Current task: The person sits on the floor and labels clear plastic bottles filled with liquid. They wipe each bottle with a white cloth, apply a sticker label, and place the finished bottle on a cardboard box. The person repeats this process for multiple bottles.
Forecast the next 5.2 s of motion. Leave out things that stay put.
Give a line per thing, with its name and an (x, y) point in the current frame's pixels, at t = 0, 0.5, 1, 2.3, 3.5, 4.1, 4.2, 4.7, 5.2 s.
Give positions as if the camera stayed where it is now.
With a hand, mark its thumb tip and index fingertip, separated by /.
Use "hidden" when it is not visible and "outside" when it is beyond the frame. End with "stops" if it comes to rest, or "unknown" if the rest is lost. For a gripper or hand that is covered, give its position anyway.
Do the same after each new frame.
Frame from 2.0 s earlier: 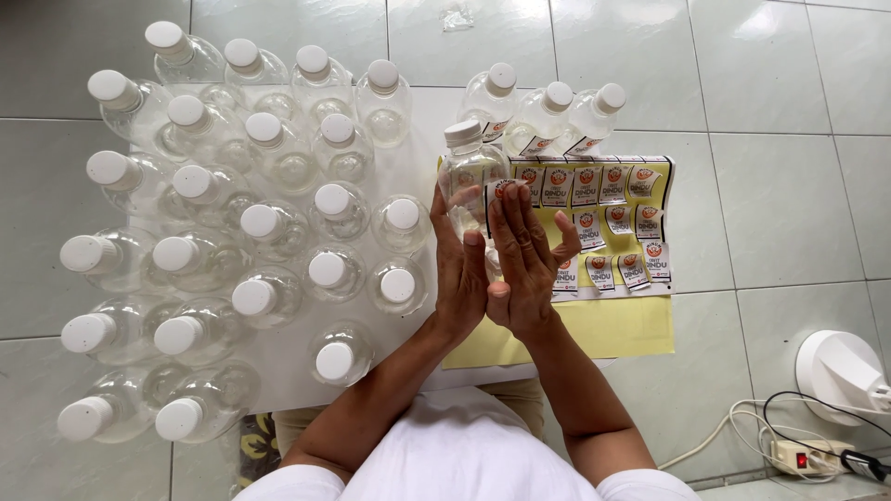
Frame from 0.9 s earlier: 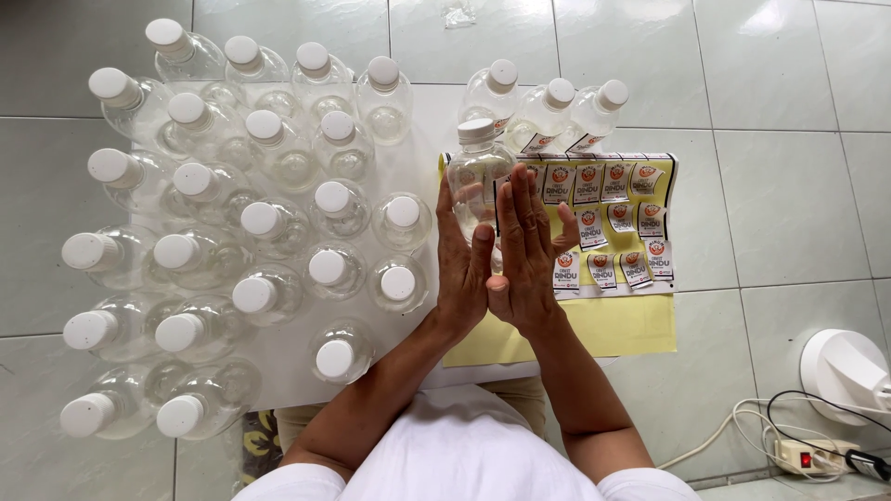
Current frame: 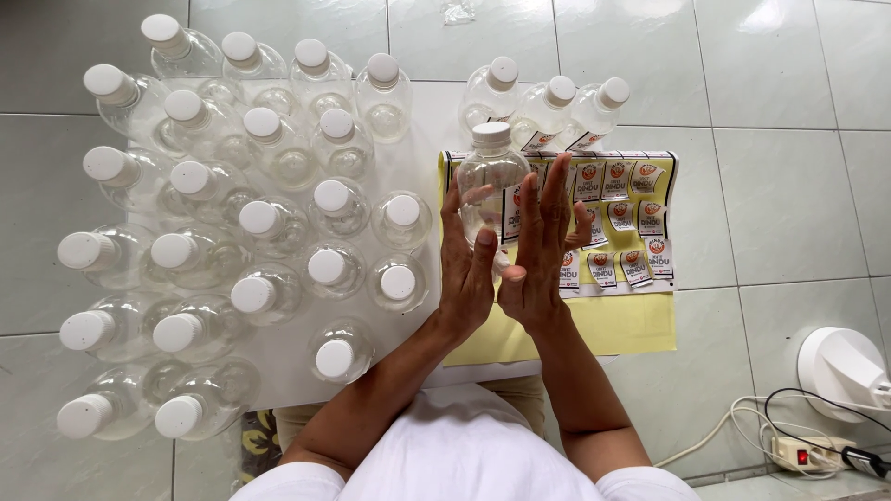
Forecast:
left hand: (484, 232)/(457, 173) (477, 230)/(452, 173) (469, 225)/(446, 171) (486, 219)/(478, 176) (514, 241)/(475, 178) (511, 241)/(471, 179) (510, 242)/(473, 180) (497, 234)/(468, 178) (488, 233)/(461, 177)
right hand: (506, 277)/(527, 171) (517, 264)/(534, 162) (505, 272)/(526, 170) (531, 270)/(522, 170) (528, 267)/(529, 167) (518, 267)/(514, 172) (517, 267)/(511, 173) (521, 284)/(485, 189) (515, 270)/(516, 168)

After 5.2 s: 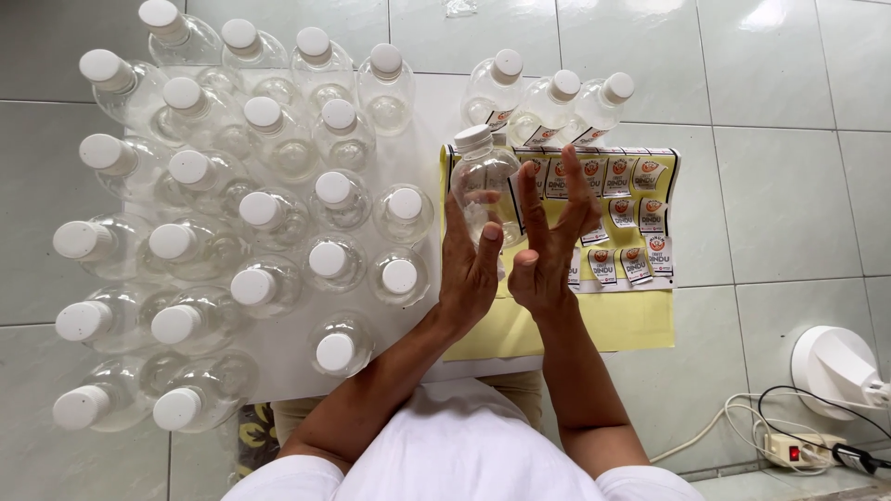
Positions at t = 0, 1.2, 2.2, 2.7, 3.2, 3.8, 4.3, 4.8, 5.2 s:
clear plastic bottle with white cap: (486, 188) (500, 192) (497, 188) (512, 200) (513, 200) (499, 199) (486, 199) (470, 197) (464, 193)
small white cloth: hidden (498, 271) (496, 269) (501, 272) (493, 274) (490, 274) (490, 275) (484, 270) (478, 265)
left hand: (492, 229)/(465, 172) (473, 216)/(486, 167) (472, 216)/(481, 166) (502, 234)/(490, 171) (485, 225)/(497, 174) (460, 220)/(477, 179) (453, 226)/(470, 179) (442, 225)/(442, 176) (435, 225)/(434, 180)
right hand: (519, 266)/(521, 163) (548, 272)/(531, 176) (523, 300)/(492, 215) (563, 258)/(559, 161) (560, 269)/(511, 189) (564, 235)/(544, 147) (558, 238)/(556, 147) (537, 264)/(546, 160) (527, 271)/(561, 176)

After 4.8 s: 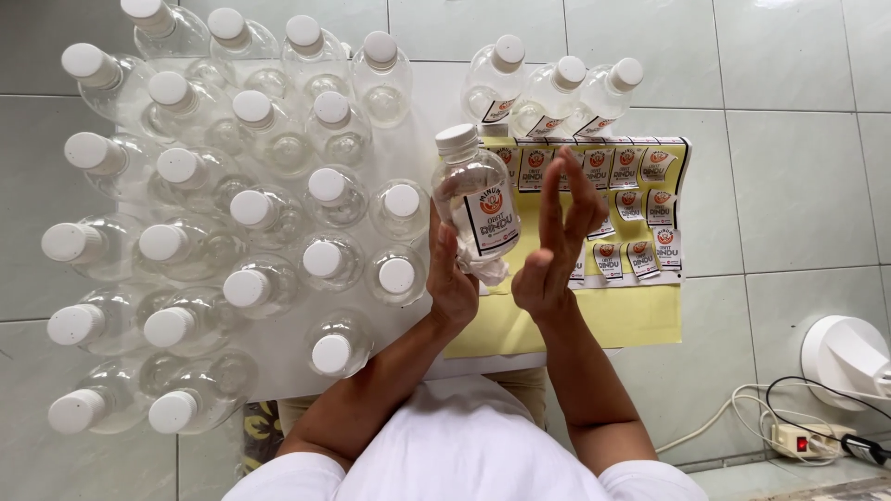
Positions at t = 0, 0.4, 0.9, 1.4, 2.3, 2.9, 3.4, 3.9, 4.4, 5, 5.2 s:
clear plastic bottle with white cap: (472, 193) (467, 189) (467, 186) (477, 188) (486, 187) (493, 190) (487, 186) (479, 178) (493, 185) (532, 197) (503, 125)
small white cloth: (486, 269) (480, 264) (480, 262) (483, 265) (489, 265) (488, 266) (484, 263) (485, 255) (488, 266) (471, 236) (466, 228)
left hand: (443, 223)/(444, 171) (436, 222)/(435, 175) (440, 220)/(438, 169) (452, 216)/(443, 167) (459, 225)/(464, 180) (474, 224)/(476, 174) (468, 215)/(476, 172) (459, 210)/(461, 164) (481, 223)/(467, 171) (497, 237)/(463, 171) (480, 218)/(459, 178)
right hand: (541, 266)/(552, 158) (530, 274)/(567, 175) (518, 271)/(550, 170) (528, 264)/(550, 158) (510, 259)/(512, 161) (505, 262)/(516, 170) (491, 258)/(489, 172) (495, 274)/(500, 180) (515, 251)/(509, 166) (540, 172)/(544, 142) (492, 111)/(515, 73)

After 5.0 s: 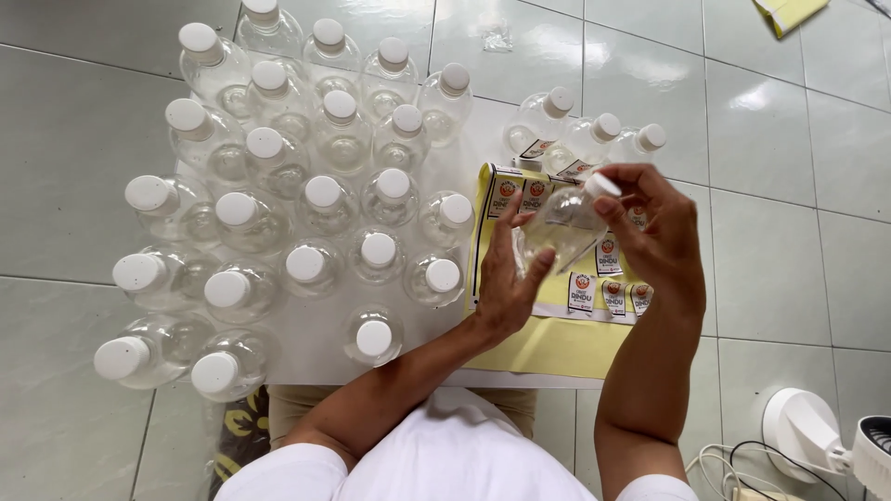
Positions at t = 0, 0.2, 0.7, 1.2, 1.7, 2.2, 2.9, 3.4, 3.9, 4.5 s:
clear plastic bottle with white cap: (564, 227) (552, 158) (495, 130) (489, 131) stops
clear plastic bottle with white cap: (444, 106) (444, 106) (444, 106) (444, 106) (444, 106) (448, 74) (597, 218) (529, 228) (521, 227) (527, 242)
small white cloth: (516, 251) (510, 243) (504, 235) (508, 236) (515, 269) (512, 271) (510, 250) (527, 291) (527, 283) (570, 219)
left hand: (550, 252)/(518, 192) (528, 235)/(508, 198) (515, 225)/(506, 194) (520, 230)/(515, 198) (506, 227)/(513, 197) (502, 228)/(513, 202) (529, 240)/(518, 198) (542, 247)/(538, 208) (508, 239)/(524, 203) (526, 245)/(542, 217)
right hand: (595, 199)/(598, 175) (568, 140)/(591, 112) (496, 119)/(511, 90) (494, 121)/(502, 87) (451, 103)/(453, 48) (452, 76)/(449, 38) (632, 205)/(652, 172) (574, 235)/(560, 227) (522, 266)/(519, 231) (576, 240)/(573, 222)

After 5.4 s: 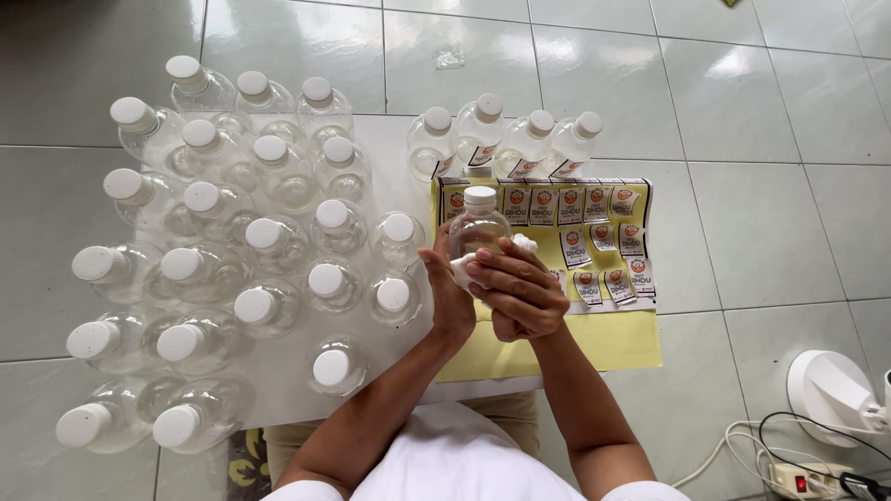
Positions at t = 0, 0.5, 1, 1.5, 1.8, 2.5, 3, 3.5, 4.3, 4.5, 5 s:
clear plastic bottle with white cap: (479, 237) (495, 242) (486, 245) (493, 247) (508, 246) (483, 235) (470, 234) (480, 243) (489, 245) (491, 248) (497, 250)
small white cloth: (487, 262) (521, 224) (491, 226) (494, 234) (534, 227) (495, 241) (488, 247) (499, 232) (502, 217) (502, 231) (503, 240)
left hand: (407, 253)/(466, 220) (458, 242)/(483, 216) (436, 256)/(476, 215) (448, 260)/(480, 207) (489, 241)/(491, 214) (421, 244)/(477, 216) (412, 246)/(464, 219) (438, 248)/(465, 218) (446, 239)/(478, 217) (431, 253)/(479, 214) (445, 252)/(484, 218)
right hand: (500, 291)/(468, 296) (539, 238)/(522, 221) (515, 250)/(485, 244) (512, 259)/(480, 252) (545, 240)/(525, 232) (483, 276)/(450, 275) (491, 287)/(456, 283) (513, 268)/(494, 243) (524, 253)/(500, 226) (513, 268)/(484, 252) (510, 266)/(490, 249)

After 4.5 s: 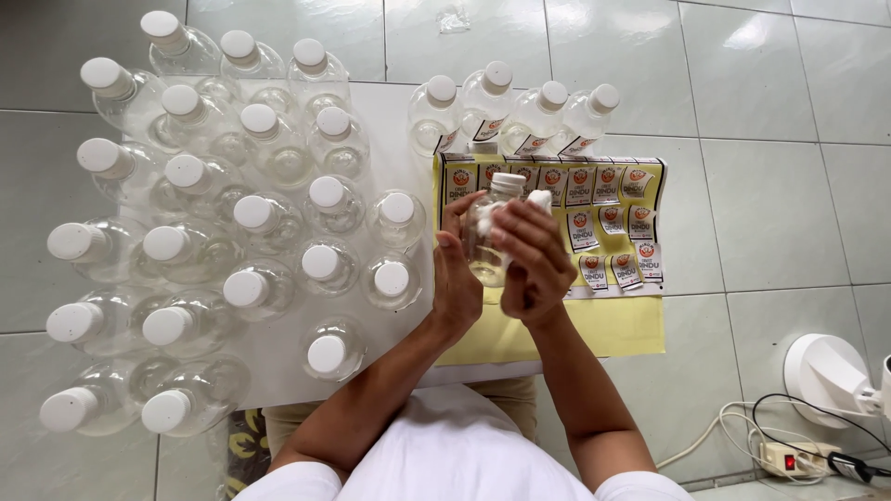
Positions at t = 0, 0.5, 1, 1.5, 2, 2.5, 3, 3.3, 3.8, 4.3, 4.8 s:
clear plastic bottle with white cap: (496, 231) (502, 233) (486, 232) (503, 241) (490, 230) (538, 254) (528, 244) (526, 244) (518, 238) stops
small white cloth: (508, 213) (508, 223) (556, 220) (470, 210) (486, 242) (500, 270) (513, 294) (513, 293) (509, 288) hidden hidden
left hand: (432, 235)/(484, 194) (446, 236)/(489, 198) (501, 249)/(484, 191) (499, 263)/(499, 191) (483, 241)/(490, 203) (553, 271)/(539, 228) (537, 246)/(526, 224) (538, 247)/(525, 225) (531, 236)/(514, 225) stops
right hand: (518, 252)/(488, 236) (515, 251)/(495, 233) (572, 212)/(569, 179) (500, 224)/(510, 192) (508, 236)/(502, 215) (580, 260)/(575, 246) (563, 278)/(572, 237) (563, 263)/(565, 251) (573, 261)/(577, 259) (593, 265)/(591, 262) (591, 266)/(590, 266)

